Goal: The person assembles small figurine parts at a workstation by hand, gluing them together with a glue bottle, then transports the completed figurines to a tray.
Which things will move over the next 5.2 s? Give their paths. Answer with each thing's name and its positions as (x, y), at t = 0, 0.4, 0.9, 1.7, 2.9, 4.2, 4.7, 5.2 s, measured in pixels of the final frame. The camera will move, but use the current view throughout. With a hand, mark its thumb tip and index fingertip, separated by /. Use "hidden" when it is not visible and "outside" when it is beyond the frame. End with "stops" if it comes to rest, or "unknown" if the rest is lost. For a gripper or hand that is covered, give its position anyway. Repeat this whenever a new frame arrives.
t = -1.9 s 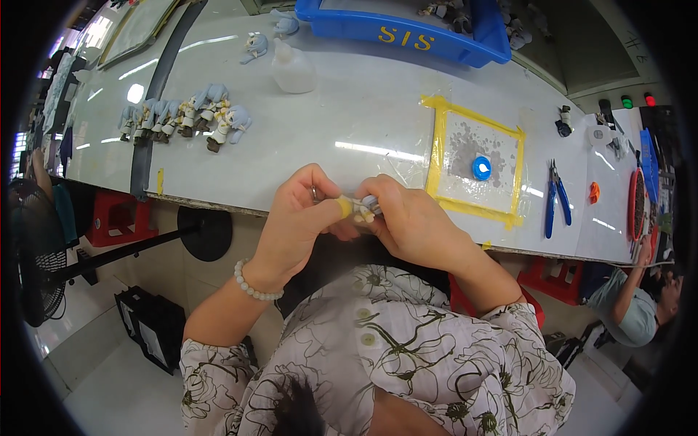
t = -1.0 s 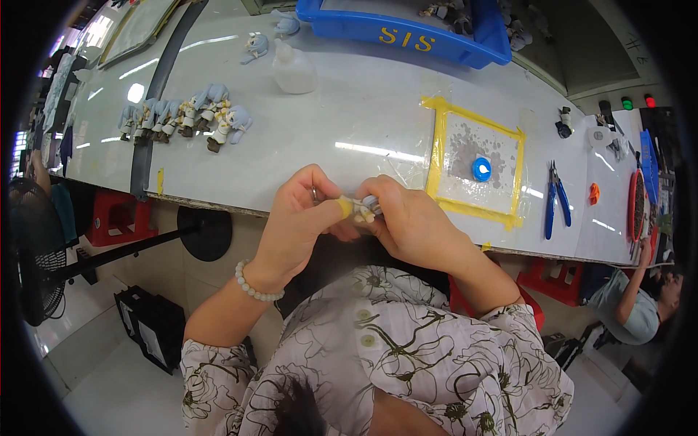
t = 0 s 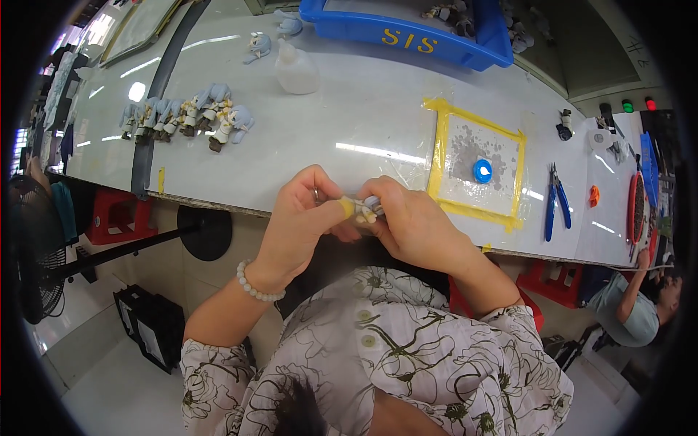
small blue-hooded figurine: (363, 208) (362, 209) (362, 209) (363, 205) (367, 199) (351, 190) (314, 162) (268, 148)
right hand: (364, 221)/(367, 193) (366, 222)/(367, 192) (364, 221)/(367, 193) (369, 221)/(367, 187) (378, 217)/(370, 167) (376, 213)/(366, 156) (384, 213)/(371, 160) (369, 205)/(354, 158)

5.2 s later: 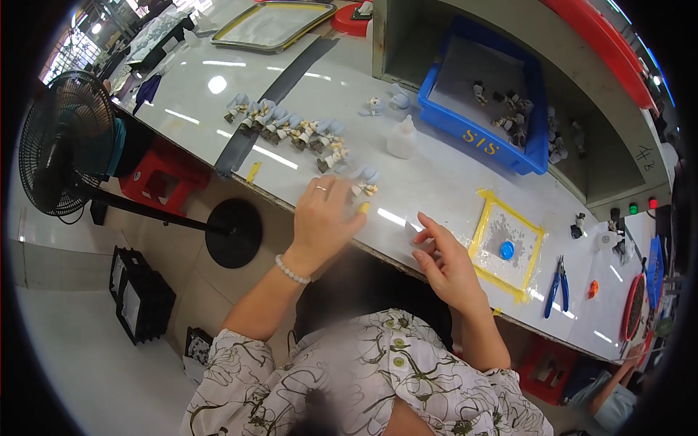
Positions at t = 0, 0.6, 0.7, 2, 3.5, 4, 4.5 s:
small blue-hooded figurine: (362, 186) (262, 107) (263, 105) hidden hidden hidden hidden
bunch of blue-hooded figurines: (258, 117) (258, 117) (258, 117) (254, 118) (261, 106) (228, 110) (104, 289)
bunch of blue-hooded figurines: (321, 142) (321, 142) (321, 142) (323, 134) (304, 121) (288, 116) (130, 250)
left hand: (349, 204)/(345, 184) (269, 112)/(253, 94) (272, 112)/(256, 93) (284, 150)/(268, 109) (276, 147)/(269, 120) (249, 141)/(239, 123) (127, 294)/(126, 283)
right hand: (420, 255)/(423, 216) (346, 194)/(353, 149) (346, 192)/(353, 147) (321, 157)/(316, 123) (291, 138)/(309, 111) (281, 109)/(294, 98) (122, 234)/(133, 234)

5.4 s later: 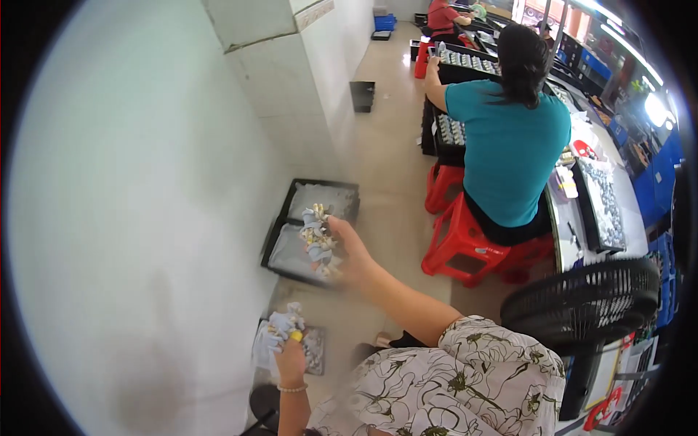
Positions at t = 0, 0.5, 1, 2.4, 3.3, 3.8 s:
bunch of blue-hooded figurines: (284, 328) (315, 144) (376, 46) outside (458, 21) (472, 33)
bunch of blue-hooded figurines: (321, 240) (376, 105) (412, 42) (432, 5) (459, 22) (467, 27)
left hand: (296, 335)/(286, 320) (320, 153)/(319, 144) (377, 49)/(379, 48) (401, 1)/(403, 1) (457, 23)/(458, 22) (472, 36)/(473, 33)
right hand: (331, 218)/(313, 229) (390, 92)/(375, 95) (426, 36)/(411, 32) (439, 2)/(433, 2) (466, 21)/(463, 21) (473, 26)/(472, 29)

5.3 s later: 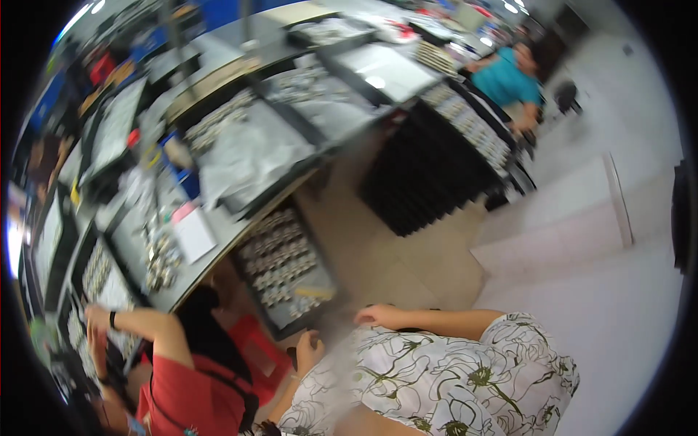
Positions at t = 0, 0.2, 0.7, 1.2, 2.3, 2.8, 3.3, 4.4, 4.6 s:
left hand: (319, 341)/(315, 331) (366, 308)/(365, 302) (477, 286)/(475, 280) (507, 228)/(504, 228) (534, 140)/(532, 144) (529, 119)/(526, 120) (506, 114)/(500, 116) (506, 69)/(506, 71) (501, 66)/(502, 67)
right hand: (363, 327)/(359, 324) (411, 305)/(399, 298) (620, 291)/(619, 285) (599, 207)/(593, 195) (523, 194)/(521, 198) (528, 116)/(525, 116) (528, 120)/(528, 125) (505, 71)/(504, 74) (502, 61)/(500, 64)

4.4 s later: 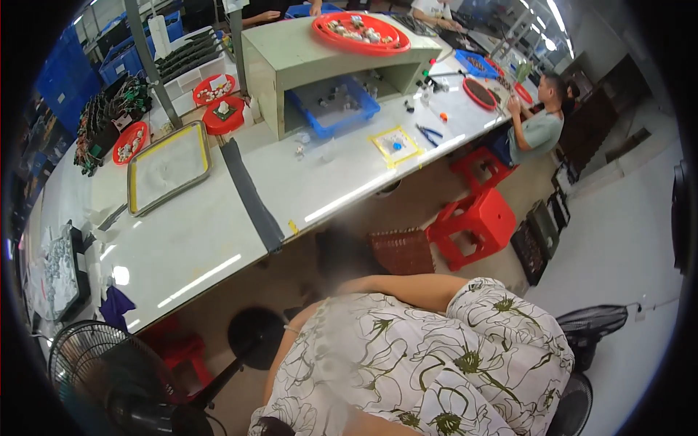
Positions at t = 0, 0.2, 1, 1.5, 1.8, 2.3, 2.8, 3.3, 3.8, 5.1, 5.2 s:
translucent white glue bottle: (325, 152) (325, 152) (325, 152) (325, 152) (325, 152) (325, 152) (325, 152) (325, 152) (325, 152) (284, 181) (249, 209)
headless figurine body: hidden hidden (404, 105) (404, 105) (404, 105) (404, 105) (404, 105) (407, 105) (411, 126) (416, 136) (416, 136)
left hand: (323, 307)/(325, 312) (328, 279)/(330, 283) (374, 249)/(375, 251) (382, 204)/(379, 204) (357, 184)/(354, 183) (355, 186)/(353, 182) (360, 185)/(359, 181) (366, 182)/(364, 177) (325, 167)/(307, 158) (280, 187)/(268, 187) (245, 210)/(233, 212)
right hand: (334, 301)/(334, 305) (340, 259)/(338, 263) (406, 113)/(401, 113) (430, 146)/(433, 131) (429, 143)/(429, 131) (432, 136)/(433, 127) (432, 132)/(434, 124) (405, 108)/(405, 101) (413, 129)/(410, 122) (422, 139)/(424, 125) (421, 146)/(422, 132)

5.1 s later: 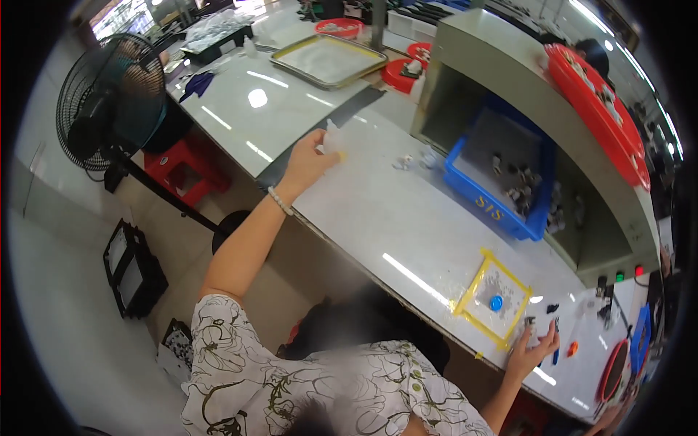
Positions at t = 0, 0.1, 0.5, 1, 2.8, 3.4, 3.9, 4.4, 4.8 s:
translucent white glue bottle: (333, 142) (281, 124) (228, 99) (238, 81) hidden (225, 60) stops
blue-hooded figurine head: (405, 162) (405, 162) (405, 162) (405, 162) (405, 162) (397, 159) (400, 158) (410, 171) (448, 271)
left hand: (341, 155)/(336, 144) (294, 131)/(288, 122) (239, 105)/(232, 104) (243, 89)/(236, 89) (397, 194)/(400, 179) (393, 162)/(392, 149) (398, 169)/(400, 155) (413, 182)/(413, 167) (443, 270)/(452, 256)
right hand: (532, 332)/(554, 322) (520, 338)/(543, 326) (461, 328)/(471, 312) (468, 323)/(476, 314) unknown

